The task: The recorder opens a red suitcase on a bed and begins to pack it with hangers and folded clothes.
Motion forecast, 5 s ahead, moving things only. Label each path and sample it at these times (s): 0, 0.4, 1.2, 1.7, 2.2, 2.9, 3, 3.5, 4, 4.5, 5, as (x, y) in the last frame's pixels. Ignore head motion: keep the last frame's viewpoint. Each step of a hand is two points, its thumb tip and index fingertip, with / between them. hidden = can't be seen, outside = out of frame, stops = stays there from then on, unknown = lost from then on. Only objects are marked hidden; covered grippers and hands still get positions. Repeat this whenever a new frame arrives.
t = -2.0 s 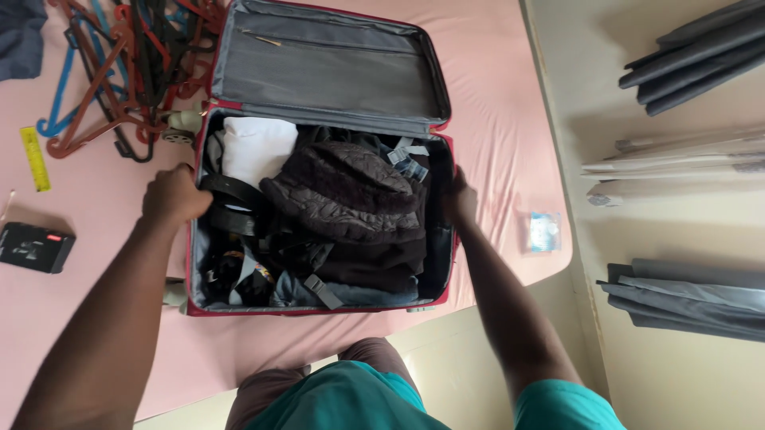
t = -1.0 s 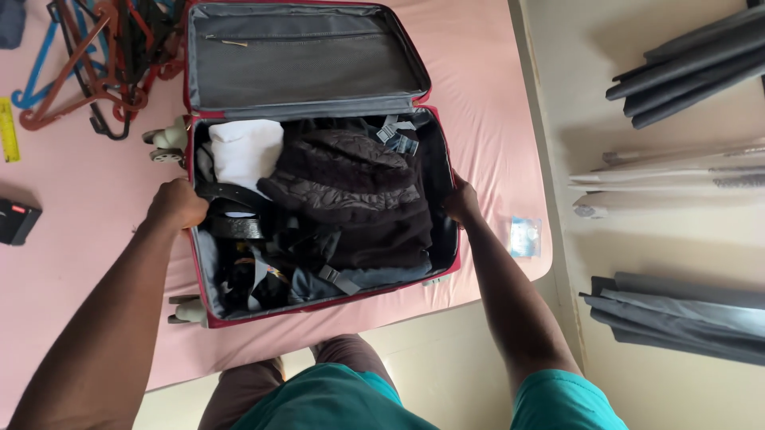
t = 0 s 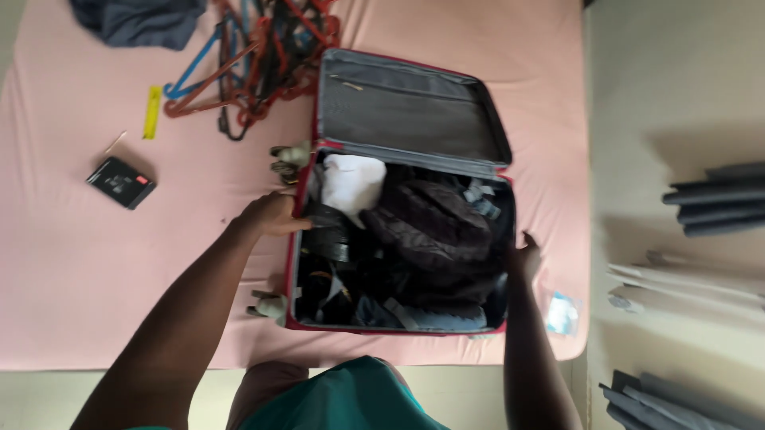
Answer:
red suitcase: (404, 201) (419, 187) stops
bunch of plastic hangers: (257, 62) (257, 62) (255, 73) (257, 64) (257, 75) (251, 70) (255, 74) (259, 76) (254, 79) stops
left hand: (310, 227)/(291, 216) (254, 159)/(241, 149) (231, 121)/(191, 69) (225, 112)/(192, 90) (228, 111)/(215, 104) (239, 90)/(209, 97) (240, 91)/(215, 103) (241, 93)/(219, 112) (238, 92)/(224, 103) (239, 93)/(225, 100) (205, 65)/(213, 72)
right hand: (509, 238)/(524, 233) (372, 126)/(374, 116) (286, 62)/(301, 87) (275, 65)/(290, 81) (264, 71)/(285, 90) (272, 40)/(294, 40) (294, 20)/(316, 13) (307, 38)/(318, 44) (290, 40)/(314, 46) (287, 52)/(296, 16) (284, 49)/(301, 34)

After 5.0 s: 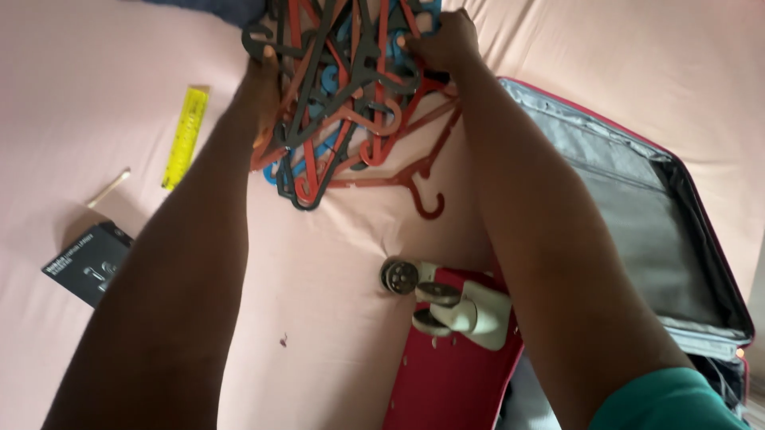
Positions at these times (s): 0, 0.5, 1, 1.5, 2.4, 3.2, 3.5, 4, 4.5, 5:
bunch of plastic hangers: (347, 90) (351, 98) (354, 115) (351, 113) (346, 122) (352, 121) (352, 122) (341, 117) (346, 43) hidden
left hand: (279, 49)/(284, 58) (281, 88)/(275, 48) (305, 82)/(288, 93) (321, 75)/(306, 51) (320, 96)/(298, 84) (354, 96)/(316, 84) (352, 90)/(315, 85) (349, 75)/(329, 63) (354, 87)/outside unknown
right hand: (403, 41)/(433, 22) (418, 74)/(446, 78) (400, 79)/(453, 73) (360, 121)/(421, 105) (401, 89)/(410, 101) (376, 89)/(393, 91) (351, 114)/(360, 100) (359, 86)/(365, 69) (365, 40)/(407, 4) unknown

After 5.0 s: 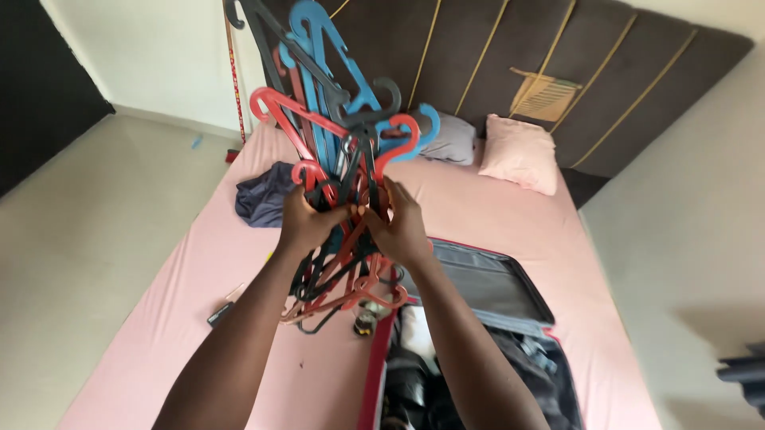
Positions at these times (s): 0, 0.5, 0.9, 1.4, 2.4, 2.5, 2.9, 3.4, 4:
bunch of plastic hangers: (341, 179) (397, 192) (469, 242) (503, 257) (504, 284) (500, 284) (489, 303) (493, 318) (482, 320)
left hand: (352, 208)/(341, 194) (411, 199)/(394, 176) (485, 256)/(470, 243) (498, 282)/(479, 257) (496, 297)/(456, 250) (485, 290)/(455, 251) (456, 256)/(462, 256) (443, 252)/(448, 232) (439, 256)/(445, 248)
right hand: (366, 211)/(377, 184) (451, 308)/(479, 284) (509, 317)/(501, 300) (534, 323)/(522, 318) (558, 319)/(556, 306) (564, 320)/(554, 307) (551, 331)/(536, 327) (546, 338)/(536, 337) (540, 334)/(529, 327)

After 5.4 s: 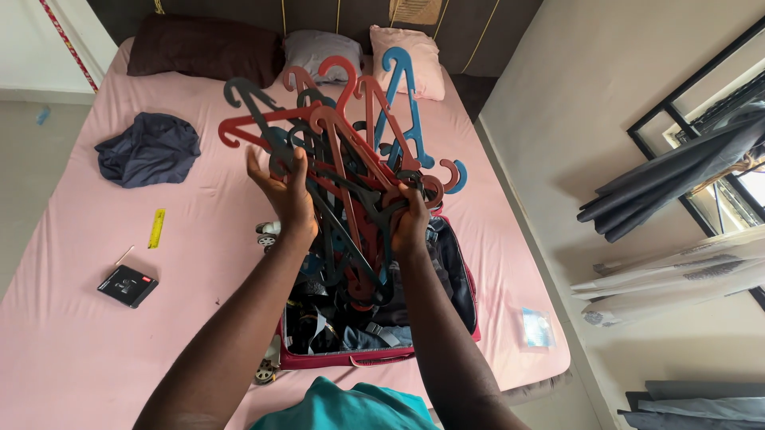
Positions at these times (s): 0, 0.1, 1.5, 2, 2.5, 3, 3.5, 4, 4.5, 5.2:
bunch of plastic hangers: (349, 185) (350, 189) (344, 221) (349, 216) (346, 225) (338, 225) (342, 235) (350, 240) (344, 216) (341, 221)
left hand: (299, 153)/(262, 150) (297, 155)/(250, 150) (263, 154)/(268, 151) (284, 112)/(282, 123) (215, 71)/(225, 78) (255, 66)/(254, 61) (149, 35)/(173, 17) outside/(29, 38) (267, 128)/(286, 138) (293, 176)/(266, 159)
right hand: (406, 187)/(398, 188) (407, 187)/(399, 184) (390, 215)/(382, 215) (395, 215)/(384, 209) (386, 223)/(382, 219) (380, 224)/(374, 222) (382, 228)/(375, 226) (391, 226)/(384, 225) (390, 205)/(385, 211) (376, 205)/(365, 212)

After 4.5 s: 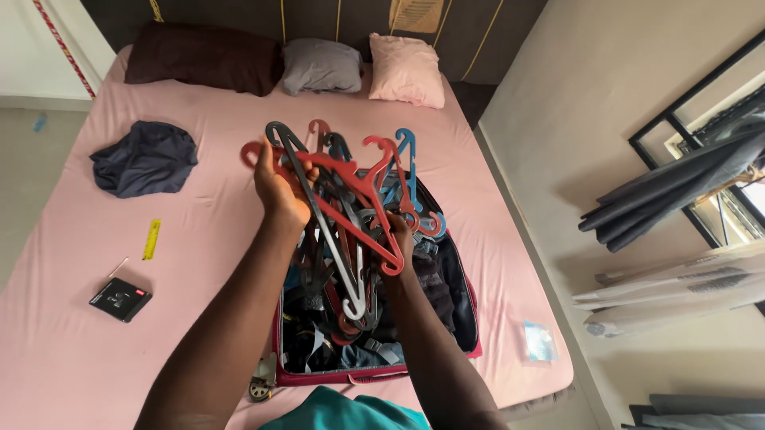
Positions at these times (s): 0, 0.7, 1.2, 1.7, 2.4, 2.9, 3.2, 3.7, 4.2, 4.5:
bunch of plastic hangers: (344, 225) (341, 230) (339, 247) (345, 255) (337, 249) (338, 241) (338, 224) (350, 229) (347, 230) (345, 234)
left hand: (266, 136)/(286, 146) (293, 184)/(266, 167) (307, 199)/(281, 169) (330, 198)/(340, 186) (303, 179)/(311, 166) (312, 199)/(243, 196) (327, 219)/(322, 204) (330, 224)/(340, 218) (331, 230)/(343, 217) (333, 233)/(346, 218)
right hand: (392, 213)/(386, 219) (377, 214)/(366, 221) (364, 235)/(355, 233) (373, 229)/(358, 230) (376, 232)/(366, 236) (381, 224)/(371, 229) (371, 216)/(378, 209) (366, 204)/(379, 192) (402, 191)/(398, 190) (389, 186)/(393, 178)

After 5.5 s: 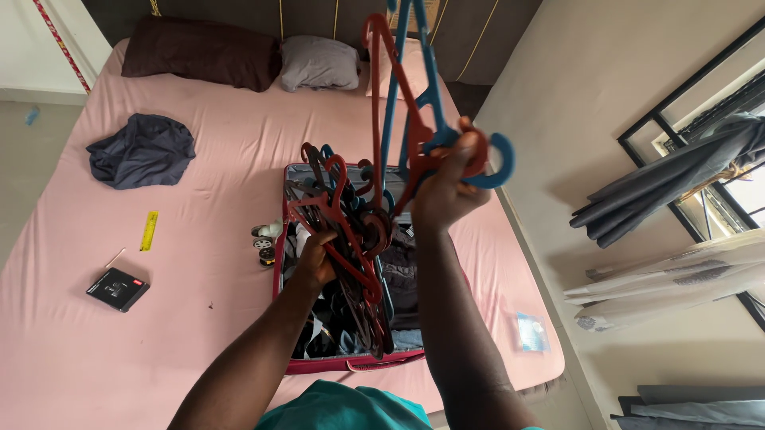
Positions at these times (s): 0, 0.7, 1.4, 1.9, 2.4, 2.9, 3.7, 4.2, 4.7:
bunch of plastic hangers: (349, 239) (336, 239) (350, 231) (344, 230) (353, 223) (353, 224) (363, 223) (357, 234) (363, 227)
left hand: (336, 231)/(348, 226) (325, 231)/(337, 222) (326, 218)/(345, 203) (325, 215)/(343, 203) (335, 219)/(351, 209) (344, 216)/(356, 216) (351, 220)/(364, 222) (354, 218)/(371, 232) (352, 222)/(362, 220)
right hand: (463, 141)/(459, 125) (575, 142)/(573, 119) (407, 156)/(375, 159) (376, 244)/(355, 169) (356, 200)/(359, 194) (354, 200)/(358, 205) (358, 195)/(367, 199) (344, 218)/(356, 211) (367, 201)/(372, 197)

